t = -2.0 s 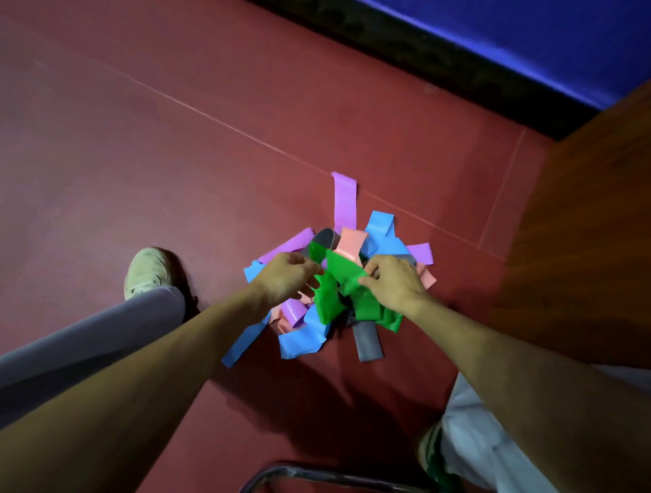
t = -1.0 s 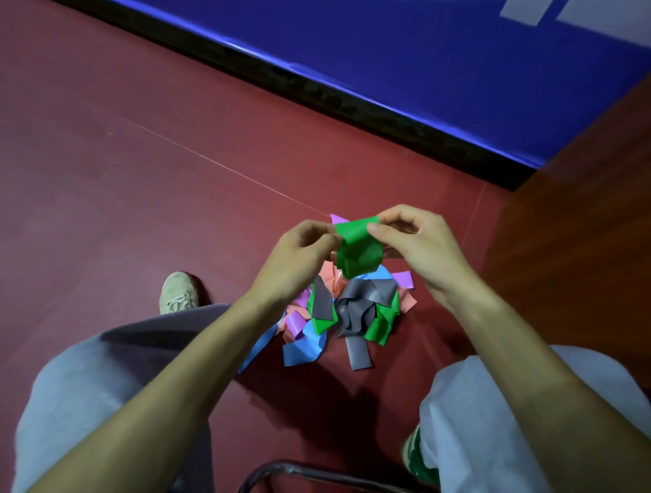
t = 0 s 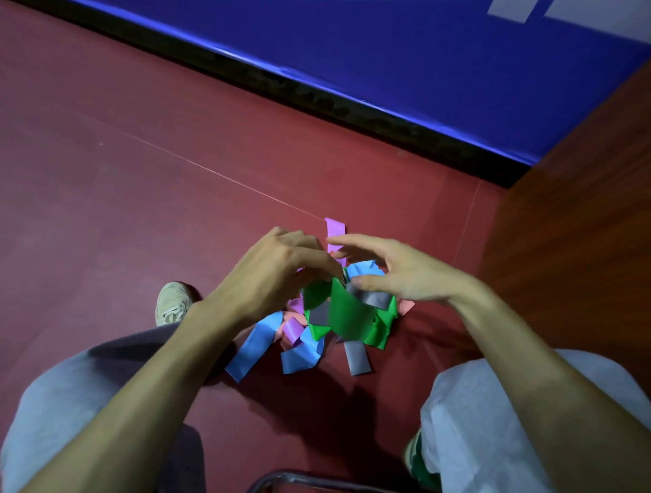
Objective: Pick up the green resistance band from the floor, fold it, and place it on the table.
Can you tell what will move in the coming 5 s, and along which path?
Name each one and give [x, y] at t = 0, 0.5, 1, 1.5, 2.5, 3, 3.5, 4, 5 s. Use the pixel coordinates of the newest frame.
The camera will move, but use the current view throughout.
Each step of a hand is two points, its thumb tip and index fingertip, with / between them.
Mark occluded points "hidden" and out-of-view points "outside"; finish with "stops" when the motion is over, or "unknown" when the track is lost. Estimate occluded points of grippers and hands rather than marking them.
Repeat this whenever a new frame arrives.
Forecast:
green resistance band: [346, 308] [313, 271] [337, 254] [341, 249] [316, 242] [314, 239] [298, 226] [291, 224] [288, 218]
left hand: [333, 270]/[342, 274] [304, 253]/[317, 248] [303, 237]/[316, 230] [329, 233]/[329, 231] [296, 210]/[303, 189] [313, 216]/[313, 195] [298, 202]/[295, 165] [295, 191]/[281, 169] [284, 199]/[270, 163]
right hand: [351, 281]/[329, 246] [330, 266]/[332, 269] [345, 231]/[344, 230] [347, 234]/[344, 222] [326, 247]/[331, 246] [326, 264]/[318, 250] [322, 264]/[319, 254] [304, 267]/[303, 252] [313, 256]/[318, 250]

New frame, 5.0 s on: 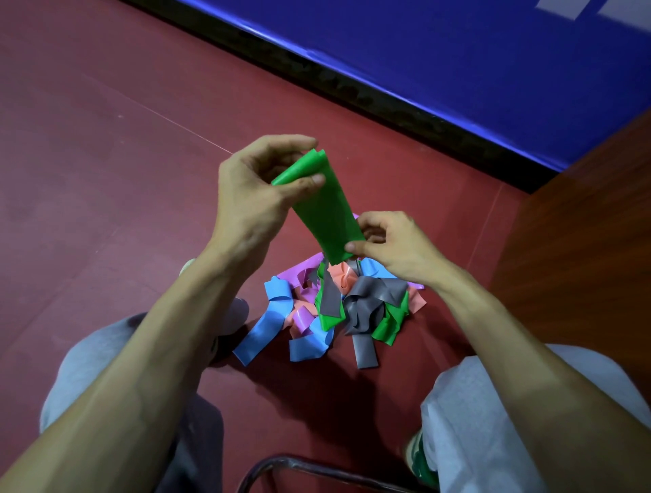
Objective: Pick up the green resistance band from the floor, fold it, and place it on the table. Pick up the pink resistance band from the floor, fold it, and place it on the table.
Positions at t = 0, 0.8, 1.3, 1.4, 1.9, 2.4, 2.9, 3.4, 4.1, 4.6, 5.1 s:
green resistance band: [323, 205] [390, 260] hidden hidden hidden hidden hidden hidden hidden hidden hidden
left hand: [324, 185]/[315, 146] [422, 219]/[443, 103] unknown
right hand: [342, 247]/[346, 241] [445, 215]/[434, 186] unknown

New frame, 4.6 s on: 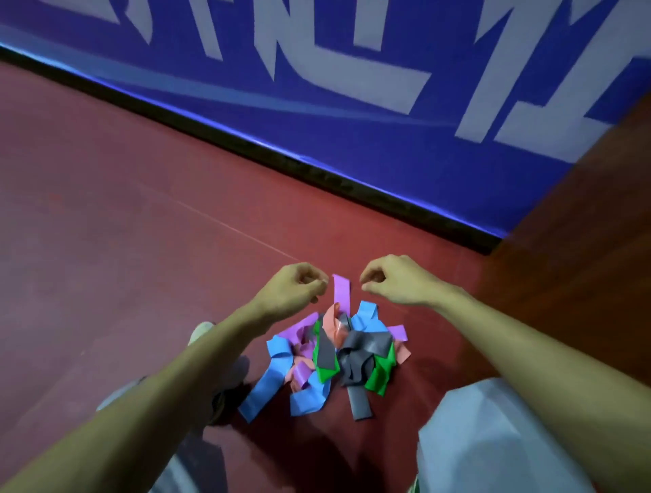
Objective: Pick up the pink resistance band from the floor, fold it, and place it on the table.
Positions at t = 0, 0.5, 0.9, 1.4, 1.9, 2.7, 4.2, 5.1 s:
pink resistance band: [334, 325] [334, 325] [329, 318] [333, 320] [345, 312] [350, 290] [352, 294] [348, 288]
left hand: [321, 282]/[327, 285] [321, 322]/[326, 324] [315, 336]/[318, 339] [313, 318]/[318, 321] [329, 310]/[339, 297] [344, 288]/[344, 278] [323, 284]/[339, 276] [350, 286]/[350, 271]
right hand: [366, 288]/[361, 286] [355, 331]/[351, 333] [328, 343]/[334, 337] [349, 317]/[342, 318] [370, 305]/[366, 299] [365, 287]/[365, 281] [371, 280]/[370, 284] [357, 275]/[353, 277]

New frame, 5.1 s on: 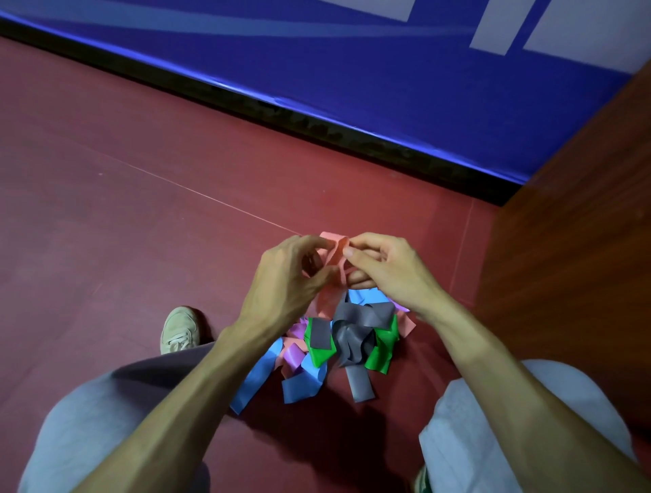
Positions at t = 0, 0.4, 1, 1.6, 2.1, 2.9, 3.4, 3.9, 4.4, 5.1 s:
pink resistance band: [333, 269] [345, 281] [332, 291] [335, 286] [326, 272] [324, 245] [293, 255] [297, 251] [298, 255] [324, 265]
left hand: [335, 267]/[334, 245] [321, 270]/[344, 248] [329, 250]/[325, 248] [327, 254]/[328, 251] [325, 248]/[322, 257] [311, 227]/[319, 231] [262, 211]/[273, 211] [267, 209]/[280, 209] [251, 224]/[254, 233] [315, 242]/[314, 227]
right hand: [343, 251]/[338, 254] [350, 254]/[352, 262] [350, 260]/[334, 261] [343, 264]/[328, 257] [346, 255]/[343, 254] [352, 222]/[332, 256] [314, 281]/[312, 269] [307, 282]/[321, 281] [318, 258]/[321, 234] [335, 251]/[332, 228]

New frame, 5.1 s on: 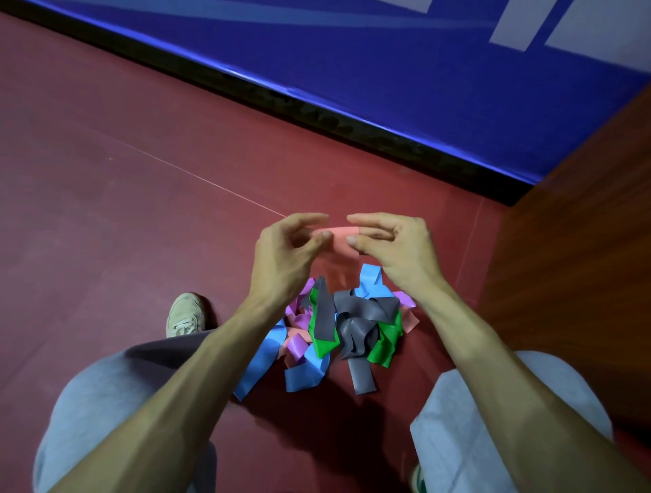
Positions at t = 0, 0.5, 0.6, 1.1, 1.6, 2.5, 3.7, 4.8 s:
pink resistance band: [337, 254] [333, 265] [331, 261] [316, 252] [297, 237] [335, 259] hidden hidden
left hand: [329, 231]/[328, 216] [330, 235]/[326, 232] [331, 237]/[328, 235] [288, 203]/[299, 210] [248, 177]/[262, 216] [318, 164]/[324, 184] unknown
right hand: [347, 241]/[346, 218] [346, 240]/[344, 233] [343, 250]/[341, 230] [323, 262]/[336, 274] [330, 276]/[330, 268] [360, 254]/[360, 210] unknown

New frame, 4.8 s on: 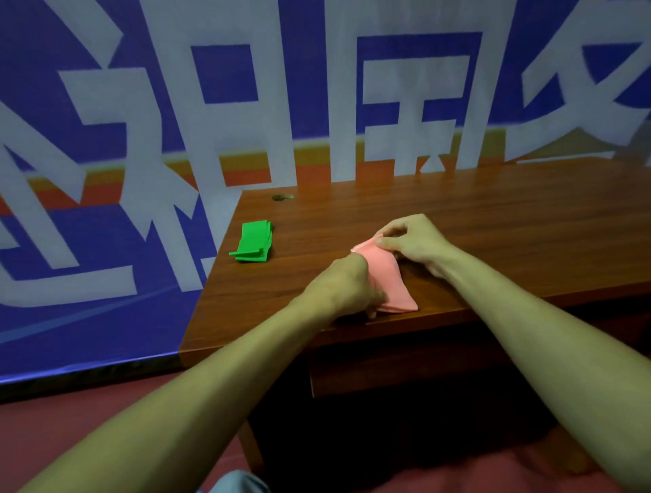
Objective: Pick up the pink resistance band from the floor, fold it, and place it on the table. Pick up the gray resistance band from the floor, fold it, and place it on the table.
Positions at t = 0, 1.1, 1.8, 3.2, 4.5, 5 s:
pink resistance band: [384, 274] [339, 297] hidden hidden hidden hidden
left hand: [385, 294]/[372, 284] [7, 343]/[4, 347] outside outside outside outside
right hand: [376, 242]/[372, 239] [102, 313]/[102, 312] [92, 486]/[90, 492] outside outside outside

